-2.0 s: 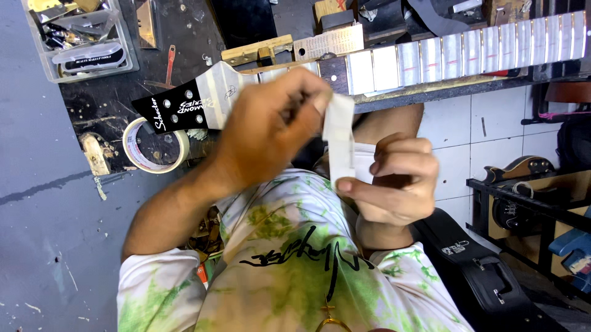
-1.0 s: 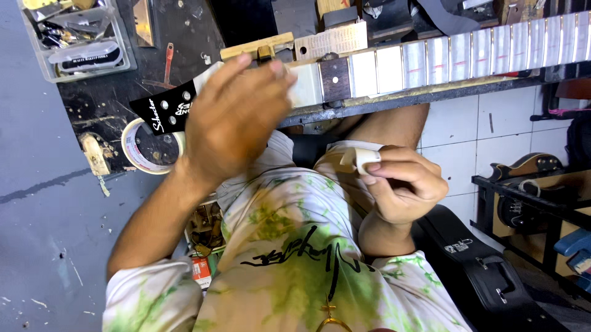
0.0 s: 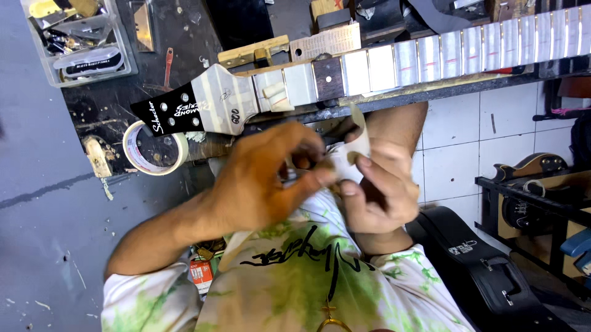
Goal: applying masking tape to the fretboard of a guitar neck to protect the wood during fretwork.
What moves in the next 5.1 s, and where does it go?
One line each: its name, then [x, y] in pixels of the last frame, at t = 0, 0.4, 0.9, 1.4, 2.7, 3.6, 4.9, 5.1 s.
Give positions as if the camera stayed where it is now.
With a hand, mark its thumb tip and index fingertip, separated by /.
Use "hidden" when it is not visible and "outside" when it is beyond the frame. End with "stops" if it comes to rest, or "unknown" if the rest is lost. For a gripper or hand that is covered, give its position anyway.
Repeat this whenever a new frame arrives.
plain masking tape strip: [352, 148] [324, 132] [334, 164] [327, 81] stops
left hand: [330, 169]/[318, 154] [317, 155]/[313, 154] [321, 165]/[307, 167] [327, 39]/[316, 45] [331, 40]/[321, 47] [332, 46]/[319, 50] unknown
right hand: [344, 178]/[363, 165] [332, 179]/[349, 155] [330, 174]/[328, 156] [339, 105]/[330, 117] [340, 103]/[330, 119] [338, 106]/[331, 118] [368, 134]/[362, 151] [328, 129]/[329, 120]

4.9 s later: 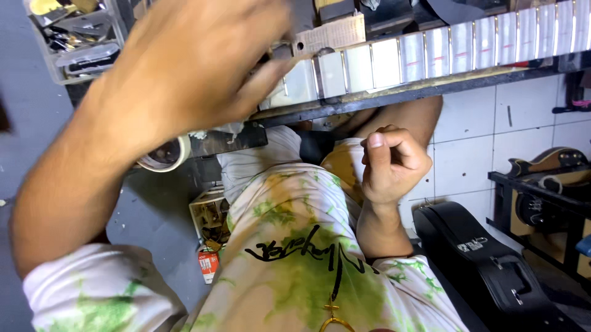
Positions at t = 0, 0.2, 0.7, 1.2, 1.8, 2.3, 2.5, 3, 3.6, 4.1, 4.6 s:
masking tape strip with a red line: [275, 90] [273, 91] [278, 98] [278, 88] [277, 100] [276, 94] [278, 104] [299, 120] [323, 97] [331, 70] [332, 71]
right hand: [375, 133]/[369, 150] [333, 128]/[334, 119] [288, 118]/[284, 121] [282, 121]/[281, 113] [302, 113]/[286, 83] [304, 119]/[287, 88] [311, 114]/[305, 95] [326, 110]/[333, 116] [339, 120]/[343, 126] [336, 100]/[332, 112] [336, 100]/[335, 115]

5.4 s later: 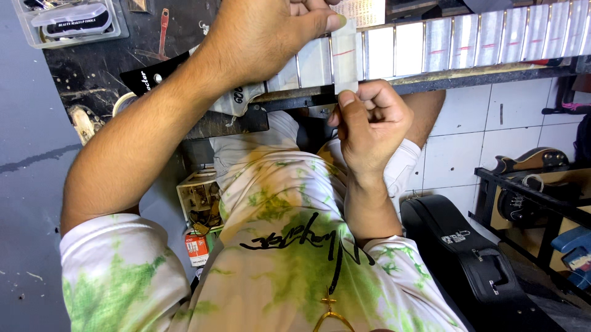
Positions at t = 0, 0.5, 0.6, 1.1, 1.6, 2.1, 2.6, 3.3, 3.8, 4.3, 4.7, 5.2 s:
right hand: [348, 89]/[347, 105] [348, 90]/[348, 106] [347, 90]/[348, 105] [345, 91]/[346, 106] [357, 120]/[351, 131] [391, 138]/[389, 146] [403, 139]/[399, 146] [399, 139]/[396, 145] [381, 148]/[378, 154] [377, 155]/[375, 158] [415, 102]/[415, 82] [421, 85]/[417, 82]

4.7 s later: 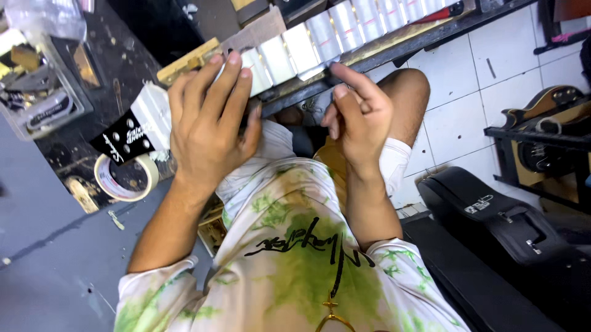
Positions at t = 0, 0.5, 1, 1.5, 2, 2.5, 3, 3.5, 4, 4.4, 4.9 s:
masking tape strip with a red line: [323, 37] [323, 37] [323, 37] [323, 37] [323, 37] [323, 37] [323, 37] [324, 52] [326, 45] [326, 37] [324, 29]
left hand: [254, 99]/[247, 71] [252, 95]/[250, 70] [251, 94]/[249, 70] [255, 95]/[254, 72] [257, 97]/[254, 72] [256, 98]/[252, 73] [256, 97]/[253, 72] [254, 95]/[253, 72] [252, 93]/[255, 70] [250, 88]/[252, 66] [255, 93]/[251, 69]
right hand: [337, 86]/[334, 69] [336, 70]/[333, 69] [342, 74]/[339, 71] [344, 95]/[337, 94] [345, 80]/[340, 74] [344, 91]/[342, 82] [339, 78]/[340, 77] [342, 83]/[343, 79] [340, 79]/[333, 69] [339, 50]/[342, 56] [330, 37]/[336, 35]

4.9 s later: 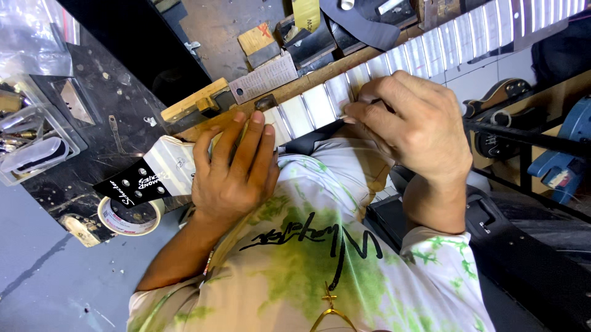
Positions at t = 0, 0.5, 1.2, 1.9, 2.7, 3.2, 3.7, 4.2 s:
right hand: [346, 106]/[351, 104] [353, 110]/[357, 106] [330, 72]/[318, 85] [336, 56]/[325, 65] [329, 74]/[322, 74] [327, 75]/[321, 76] [334, 68]/[332, 71] [327, 78]/[323, 87]

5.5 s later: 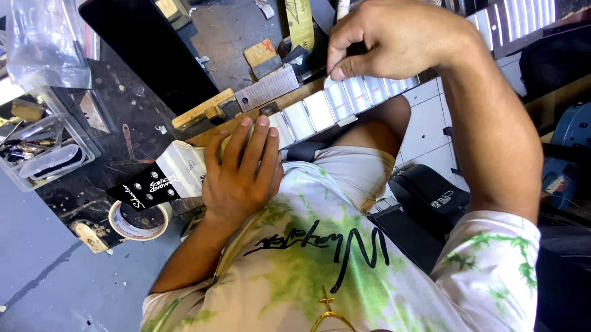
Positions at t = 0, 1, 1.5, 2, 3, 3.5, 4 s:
masking tape strip with a red line: [339, 100] [340, 102] [342, 103] [350, 111] [351, 142] [338, 105] [337, 103]
left hand: [275, 152]/[275, 132] [278, 154]/[276, 130] [277, 154]/[276, 131] [285, 157]/[277, 134] [327, 147]/[336, 138] [334, 76]/[334, 65] [331, 75]/[327, 60]
right hand: [334, 81]/[329, 78] [336, 80]/[343, 81] [341, 84]/[344, 85] [365, 113]/[364, 122] [361, 143]/[366, 146] [346, 123]/[343, 134] [348, 121]/[347, 132]

